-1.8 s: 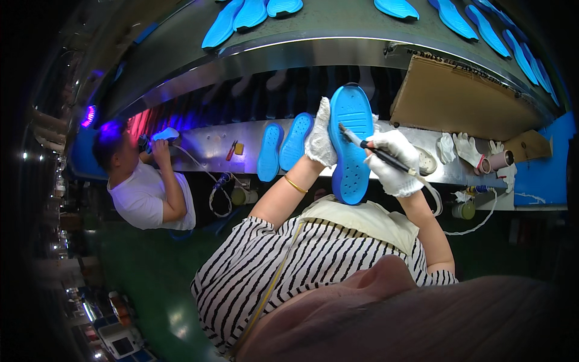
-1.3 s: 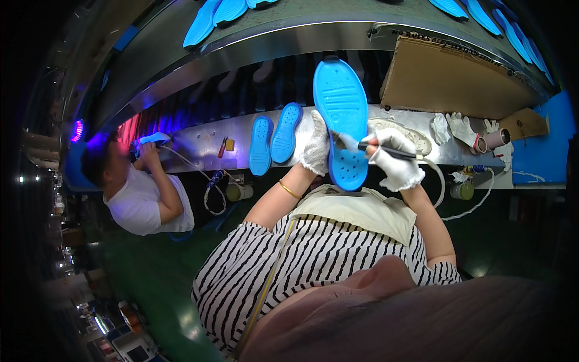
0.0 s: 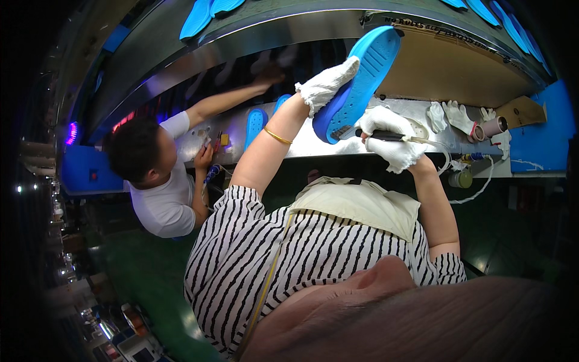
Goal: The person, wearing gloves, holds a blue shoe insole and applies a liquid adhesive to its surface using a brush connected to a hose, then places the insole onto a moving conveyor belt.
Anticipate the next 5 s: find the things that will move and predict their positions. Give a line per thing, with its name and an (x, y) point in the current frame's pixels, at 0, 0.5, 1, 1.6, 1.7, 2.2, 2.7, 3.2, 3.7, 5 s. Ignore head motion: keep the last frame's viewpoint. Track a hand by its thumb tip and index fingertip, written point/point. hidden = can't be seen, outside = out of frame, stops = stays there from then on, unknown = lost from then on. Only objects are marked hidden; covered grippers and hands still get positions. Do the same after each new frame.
glue brush with hose: (385, 138) (390, 119) (406, 109) (395, 125) (400, 118) (378, 139) (383, 134) (387, 127) (385, 141) (427, 99)
blue shoe insole: (359, 85) (357, 92) (316, 79) (367, 117) (365, 113) (348, 89) (363, 75) (348, 59) (355, 54) (391, 94)
left hand: (356, 62)/(366, 74) (362, 65)/(367, 74) (296, 53)/(340, 62) (337, 82)/(377, 86) (336, 79)/(373, 83) (314, 67)/(357, 69) (316, 71)/(371, 70) (303, 63)/(358, 52) (310, 47)/(364, 48) (365, 61)/(392, 84)
right hand: (370, 140)/(371, 134) (380, 127)/(379, 121) (397, 113)/(402, 105) (380, 119)/(387, 104) (382, 118)/(388, 104) (369, 140)/(368, 126) (377, 131)/(379, 122) (372, 131)/(376, 124) (373, 144)/(376, 138) (417, 98)/(418, 91)

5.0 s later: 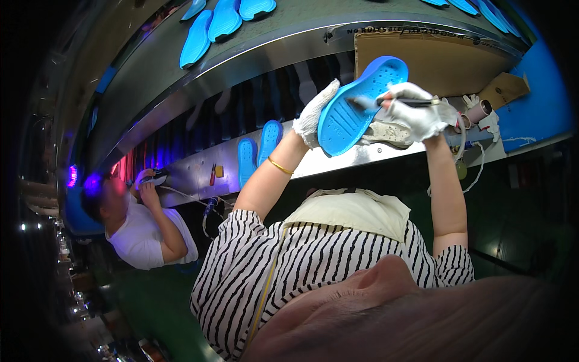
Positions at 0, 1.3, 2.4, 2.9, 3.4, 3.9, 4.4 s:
glue brush with hose: (398, 102) (428, 108) (403, 110) (392, 105) (367, 108) (359, 117) (357, 152)
blue shoe insole: (360, 106) (333, 21) outside outside outside outside hidden
blue shoe insole: (224, 19) (224, 19) (182, 31) (219, 85) (322, 144) (329, 134) (323, 147)
left hand: (332, 78)/(364, 94) (288, 16)/(350, 14) (207, 41)/(203, 34) (141, 68)/(167, 63) (279, 105)/(322, 97) (292, 101)/(329, 95) (284, 106)/(330, 106)
right hand: (389, 103)/(388, 96) (417, 105)/(422, 97) (392, 108)/(397, 100) (387, 105)/(390, 92) (353, 111)/(357, 98) (346, 119)/(350, 107) (346, 154)/(348, 145)

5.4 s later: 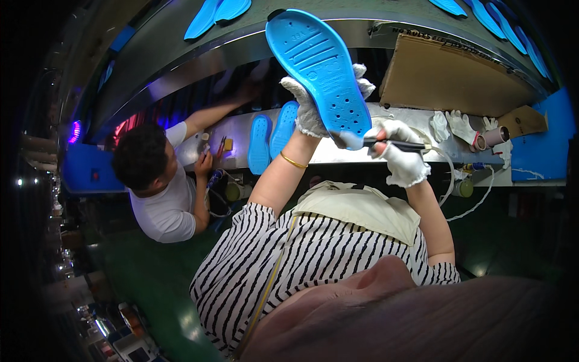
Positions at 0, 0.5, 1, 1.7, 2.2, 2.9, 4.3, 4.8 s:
glue brush with hose: (382, 143) (389, 142) (385, 134) (412, 119) (402, 120) (379, 150) (389, 135) (383, 142)
blue shoe insole: (319, 78) (362, 89) (362, 102) (321, 88) (374, 131) (355, 104) (365, 73) (389, 95)
left hand: (276, 84)/(349, 58) (344, 73)/(379, 80) (374, 75)/(372, 83) (293, 59)/(337, 58) (348, 99)/(379, 103) (318, 80)/(358, 81) (315, 66)/(368, 64) (347, 64)/(378, 81)
right hand: (374, 148)/(377, 137) (379, 150)/(379, 143) (378, 143)/(377, 135) (403, 121)/(407, 114) (388, 119)/(395, 109) (370, 149)/(372, 140) (379, 140)/(380, 134) (375, 147)/(376, 139)

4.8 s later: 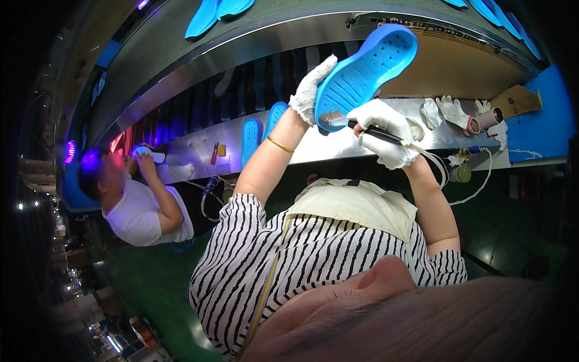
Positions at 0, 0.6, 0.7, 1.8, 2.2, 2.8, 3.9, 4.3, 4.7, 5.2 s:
glue brush with hose: (369, 130) (398, 127) (399, 126) (435, 107) (436, 108) (408, 98) (388, 94) (366, 126) (371, 150) (376, 137)
blue shoe insole: (364, 79) (379, 109) (379, 107) (357, 30) outside outside outside hidden hidden hidden
blue shoe insole: (203, 18) (203, 18) (203, 18) (203, 18) (203, 18) (198, 12) (354, 127) (344, 129) (341, 136) (332, 101)
left hand: (327, 56)/(360, 71) (361, 75)/(374, 94) (360, 74)/(376, 93) (314, 14)/(367, 28) outside (220, 20)/(217, 8) (317, 88)/(353, 84) (306, 87)/(347, 85) (302, 91)/(344, 94) (292, 98)/(350, 88)
right hand: (362, 136)/(361, 128) (390, 136)/(386, 130) (389, 134)/(387, 127) (422, 108)/(426, 100) (426, 110)/(432, 104) (399, 99)/(404, 92) (373, 93)/(380, 81) (357, 124)/(361, 112) (361, 151)/(363, 142) (365, 142)/(367, 133)

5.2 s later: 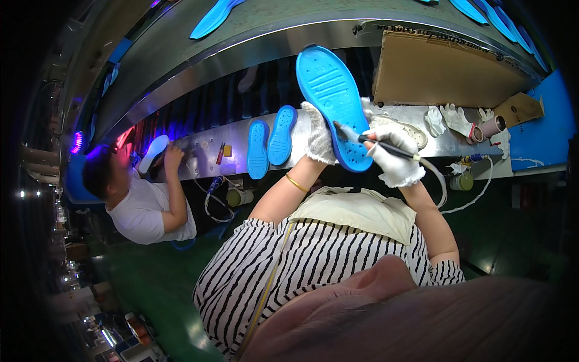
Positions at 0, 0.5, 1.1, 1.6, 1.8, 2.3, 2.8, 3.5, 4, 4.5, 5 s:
glue brush with hose: (377, 144) (377, 148) (386, 139) (383, 136) (388, 120) (401, 110) (385, 116) (368, 140) (375, 135) (381, 130) (378, 144)
blue shoe insole: (335, 108) (314, 83) (367, 94) (357, 99) (355, 98) (313, 100) (357, 118) (337, 99) (349, 82) (339, 68) (350, 64)
left hand: (296, 103)/(354, 95) (270, 89)/(342, 62) (351, 76)/(369, 82) (363, 72)/(367, 76) (359, 68)/(365, 69) (293, 70)/(332, 77) (331, 92)/(362, 95) (305, 82)/(344, 79) (311, 80)/(358, 76) (299, 74)/(347, 60) (307, 60)/(357, 59)
right hand: (366, 148)/(369, 140) (369, 152)/(372, 144) (378, 148)/(377, 142) (374, 142)/(373, 135) (382, 131)/(382, 126) (392, 112)/(396, 104) (372, 112)/(376, 102) (358, 141)/(358, 131) (368, 136)/(371, 127) (366, 133)/(367, 127) (367, 149)/(369, 143)

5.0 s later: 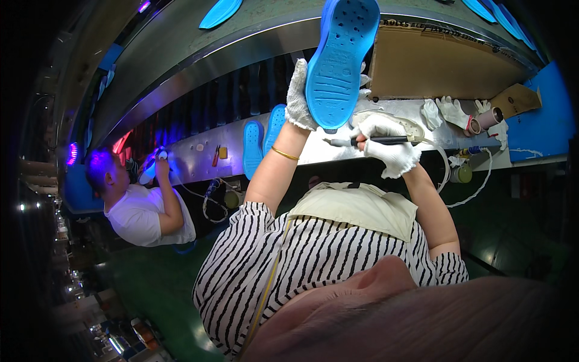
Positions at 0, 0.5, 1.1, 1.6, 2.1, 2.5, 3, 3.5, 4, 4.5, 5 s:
glue brush with hose: (373, 140) (367, 133) (395, 122) (412, 106) (427, 116) (420, 117) (401, 106) (390, 104) (389, 106) (360, 110) (345, 137)
blue shoe insole: (340, 60) (369, 92) (377, 106) (371, 103) (341, 43) outside stops
blue shoe insole: (222, 12) (222, 12) (222, 12) (222, 12) (222, 12) (222, 12) outside (230, 100) (312, 132) (327, 129) (314, 133)
left hand: (296, 58)/(348, 54) (343, 63)/(362, 83) (357, 75)/(375, 97) (341, 78)/(372, 94) (300, 29)/(356, 37) outside (234, 26)/(228, 21) (141, 60)/(167, 77) (270, 97)/(325, 90) (288, 101)/(329, 92) (279, 97)/(320, 93)
right hand: (361, 146)/(364, 139) (360, 141)/(356, 132) (383, 131)/(384, 123) (406, 106)/(408, 99) (415, 120)/(419, 112) (410, 118)/(415, 111) (393, 110)/(394, 101) (382, 108)/(384, 99) (377, 109)/(381, 99) (343, 113)/(345, 101) (337, 142)/(337, 130)

